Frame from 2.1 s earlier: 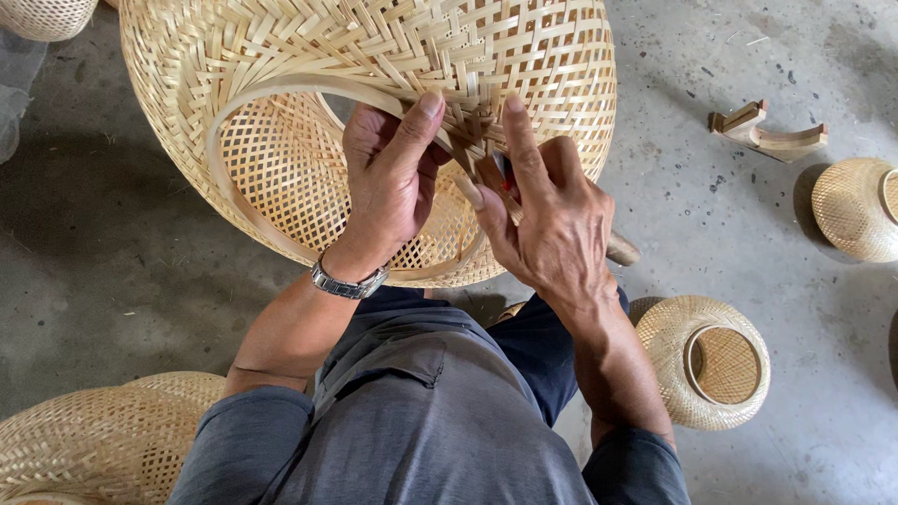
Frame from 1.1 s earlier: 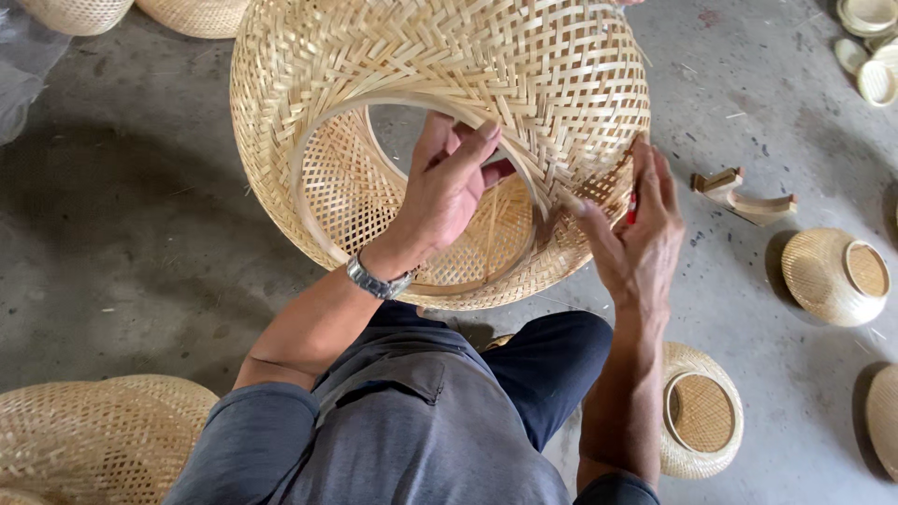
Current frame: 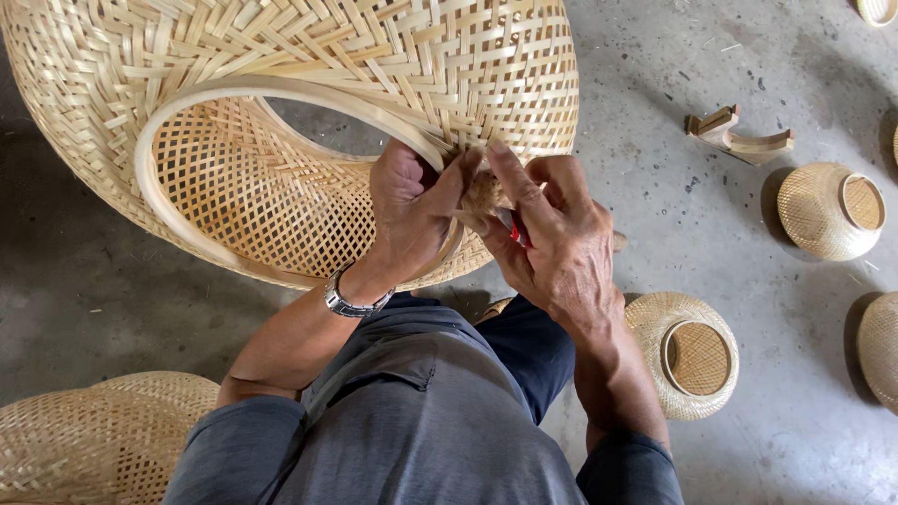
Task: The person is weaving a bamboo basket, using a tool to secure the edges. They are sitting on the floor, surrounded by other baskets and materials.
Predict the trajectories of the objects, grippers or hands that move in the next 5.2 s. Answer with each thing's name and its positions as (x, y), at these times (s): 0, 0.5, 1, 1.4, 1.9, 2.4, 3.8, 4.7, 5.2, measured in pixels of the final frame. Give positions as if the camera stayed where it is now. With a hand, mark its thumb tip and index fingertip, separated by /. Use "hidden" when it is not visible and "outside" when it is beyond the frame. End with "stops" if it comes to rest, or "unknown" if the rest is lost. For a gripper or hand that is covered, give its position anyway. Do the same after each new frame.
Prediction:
large woven bamboo basket: (302, 91) (302, 101) (308, 99) (310, 95) (307, 98) (309, 100) (307, 102) (353, 101) (350, 106)
knife with red band and dark handle: (554, 233) (549, 231) (549, 231) (554, 232) (600, 218) (586, 211) (642, 155) (641, 203) (664, 205)
left hand: (464, 158)/(465, 145) (474, 182)/(479, 173) (457, 177)/(458, 156) (456, 169)/(459, 157) (464, 161)/(465, 137) (470, 160)/(470, 142) (432, 148)/(425, 124) (442, 136)/(428, 99) (452, 144)/(432, 98)
right hand: (463, 219)/(497, 140) (454, 235)/(485, 139) (455, 226)/(479, 150) (480, 225)/(508, 147) (525, 204)/(538, 121) (504, 192)/(497, 119) (619, 123)/(640, 88) (550, 169)/(586, 95) (533, 168)/(557, 76)

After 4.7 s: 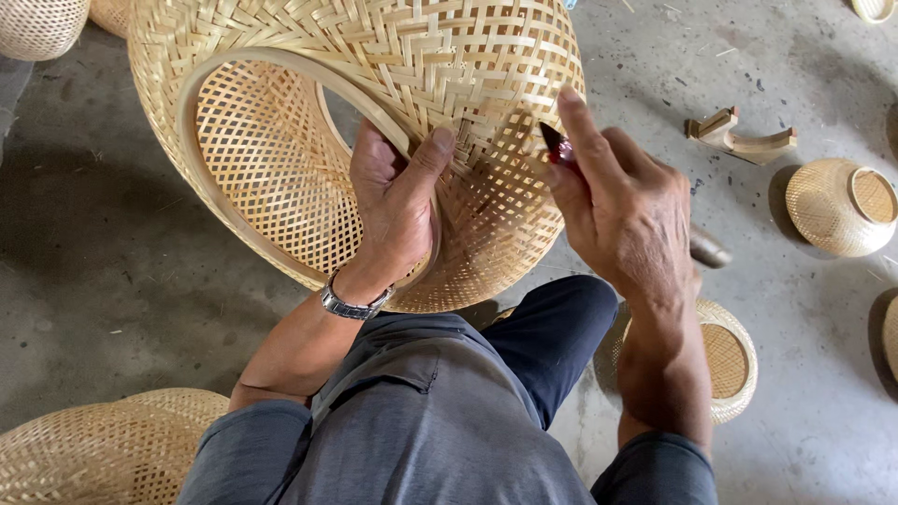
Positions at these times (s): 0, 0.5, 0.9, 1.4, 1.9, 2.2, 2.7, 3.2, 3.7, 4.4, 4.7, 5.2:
large woven bamboo basket: (358, 112) (355, 117) (355, 117) (346, 104) (301, 87) (295, 100) (291, 107) (288, 108) (283, 104) (280, 103) (273, 104) (266, 105)
knife with red band and dark handle: (629, 191) (649, 189) (645, 188) (641, 185) (590, 233) (579, 235) (576, 227) (579, 230) (573, 221) (546, 207) (555, 200) (561, 206)
left hand: (440, 139)/(426, 108) (450, 147)/(429, 107) (450, 148)/(428, 111) (428, 123)/(423, 90) (421, 146)/(407, 107) (425, 160)/(406, 129) (425, 169)/(405, 140) (427, 169)/(408, 142) (422, 167)/(401, 136) (411, 162)/(391, 132) (398, 160)/(382, 135) (372, 141)/(357, 115)
right hand: (542, 165)/(569, 95) (526, 165)/(540, 78) (530, 153)/(527, 94) (564, 151)/(594, 80) (497, 196)/(532, 150) (485, 202)/(521, 143) (482, 201)/(518, 133) (482, 198)/(513, 130) (482, 192)/(483, 138) (472, 174)/(478, 131) (517, 142)/(532, 107) (506, 163)/(533, 109)

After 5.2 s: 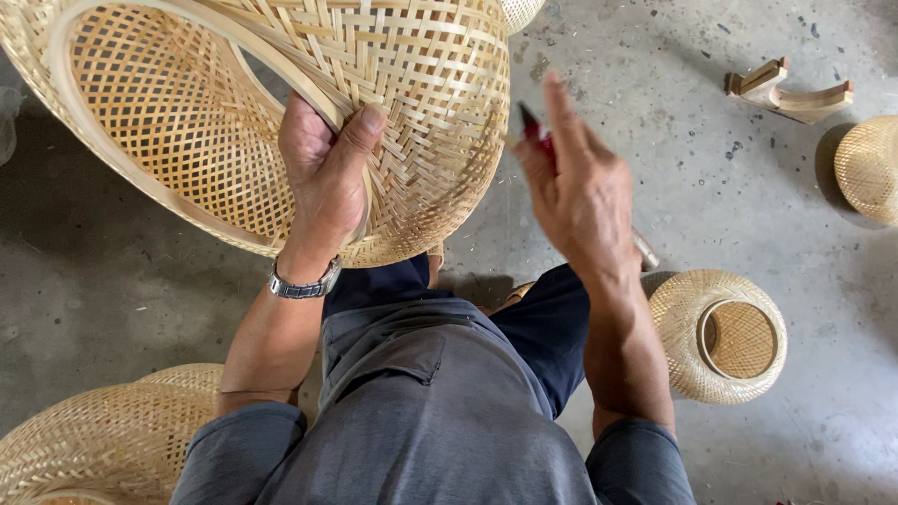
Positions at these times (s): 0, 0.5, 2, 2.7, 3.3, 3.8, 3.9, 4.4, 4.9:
large woven bamboo basket: (260, 81) (251, 85) (264, 102) (287, 101) (265, 117) (260, 121) stops
knife with red band and dark handle: (584, 185) (534, 170) (528, 196) (514, 177) (527, 180) (529, 179) stops
left hand: (376, 118)/(359, 88) (378, 129)/(359, 90) (381, 106)/(380, 83) (321, 119)/(348, 113) (369, 155)/(398, 149) (365, 168)/(393, 152) (366, 170)/(393, 152) (370, 173)/(397, 145) (367, 167)/(395, 127)
right hand: (523, 138)/(555, 76) (452, 147)/(480, 61) (442, 170)/(473, 89) (465, 170)/(511, 93) (458, 209)/(503, 86) (464, 208)/(504, 87) (467, 208)/(506, 88) (469, 208)/(513, 88) (479, 200)/(522, 92)

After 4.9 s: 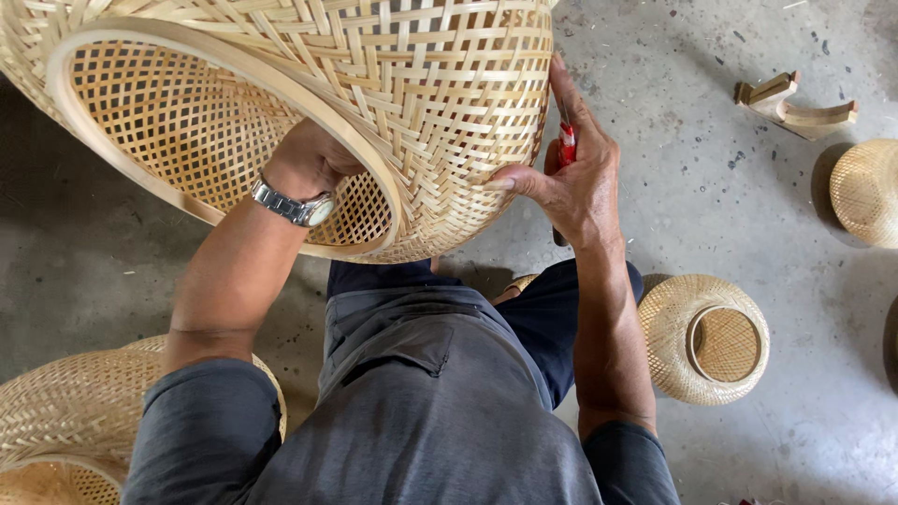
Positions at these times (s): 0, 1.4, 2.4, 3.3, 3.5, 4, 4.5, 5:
large woven bamboo basket: (281, 81) hidden (305, 32) (367, 24) (375, 21) outside (595, 40) (526, 45)
knife with red band and dark handle: (564, 168) (546, 239) (507, 244) (504, 245) (504, 244) (520, 247) (506, 271) (552, 237)
right hand: (504, 185)/(558, 75) (509, 196)/(557, 147) (494, 194)/(504, 157) (512, 192)/(504, 184) (514, 194)/(508, 183) (547, 198)/(537, 183) (554, 196)/(535, 200) (683, 172)/(643, 136)

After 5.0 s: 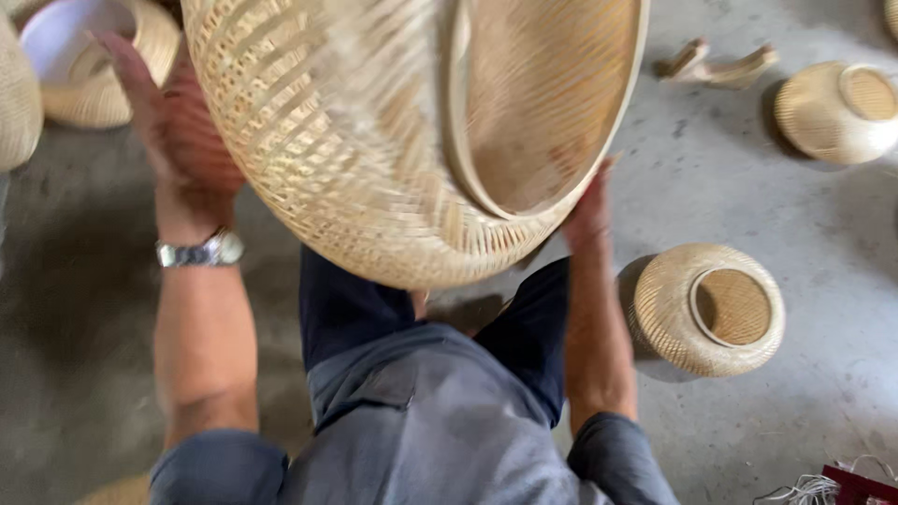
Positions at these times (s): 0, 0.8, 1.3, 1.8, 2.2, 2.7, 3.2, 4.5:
large woven bamboo basket: (418, 98) (377, 126) (330, 127) (301, 126) (284, 132) (259, 134) (324, 118) (448, 145)
knife with red band and dark handle: (517, 250) (578, 155) (549, 175) (538, 181) (527, 183) (513, 204) (531, 227) (532, 275)
right hand: (612, 156)/(570, 134) (587, 87)/(580, 108) (551, 122)/(548, 101) (548, 132)/(547, 94) (523, 136)/(528, 97) (481, 176)/(510, 117) (528, 191)/(529, 154) (577, 217)/(552, 220)

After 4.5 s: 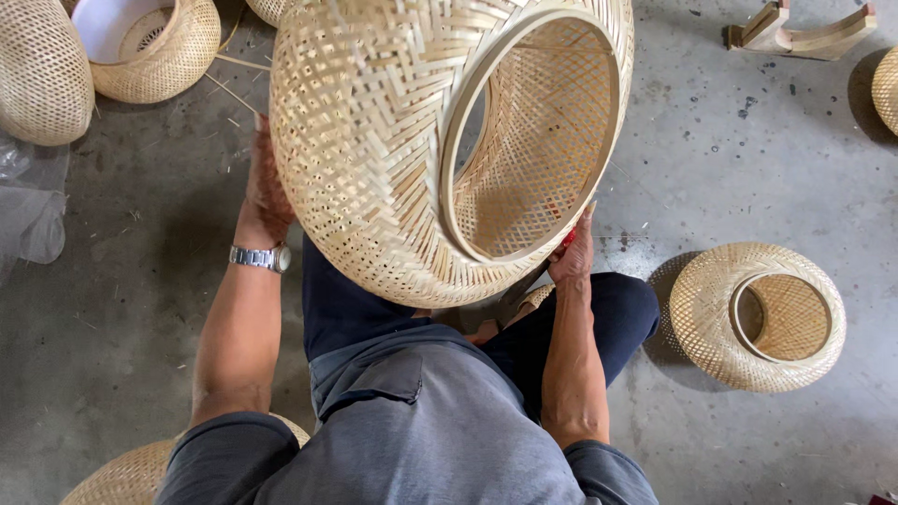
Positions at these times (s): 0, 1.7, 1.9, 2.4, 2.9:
large woven bamboo basket: (449, 133) (253, 117) (220, 135) (148, 151) (161, 145)
knife with red band and dark handle: (540, 269) (522, 286) (507, 276) (426, 231) (400, 194)
left hand: (254, 119)/(312, 97) (236, 54)/(247, 64) (246, 69)/(236, 49) (254, 124)/(221, 86) (253, 142)/(220, 106)
right hand: (590, 211)/(564, 213) (518, 231)/(500, 231) (481, 222)/(486, 197) (395, 212)/(410, 153) (372, 179)/(388, 104)

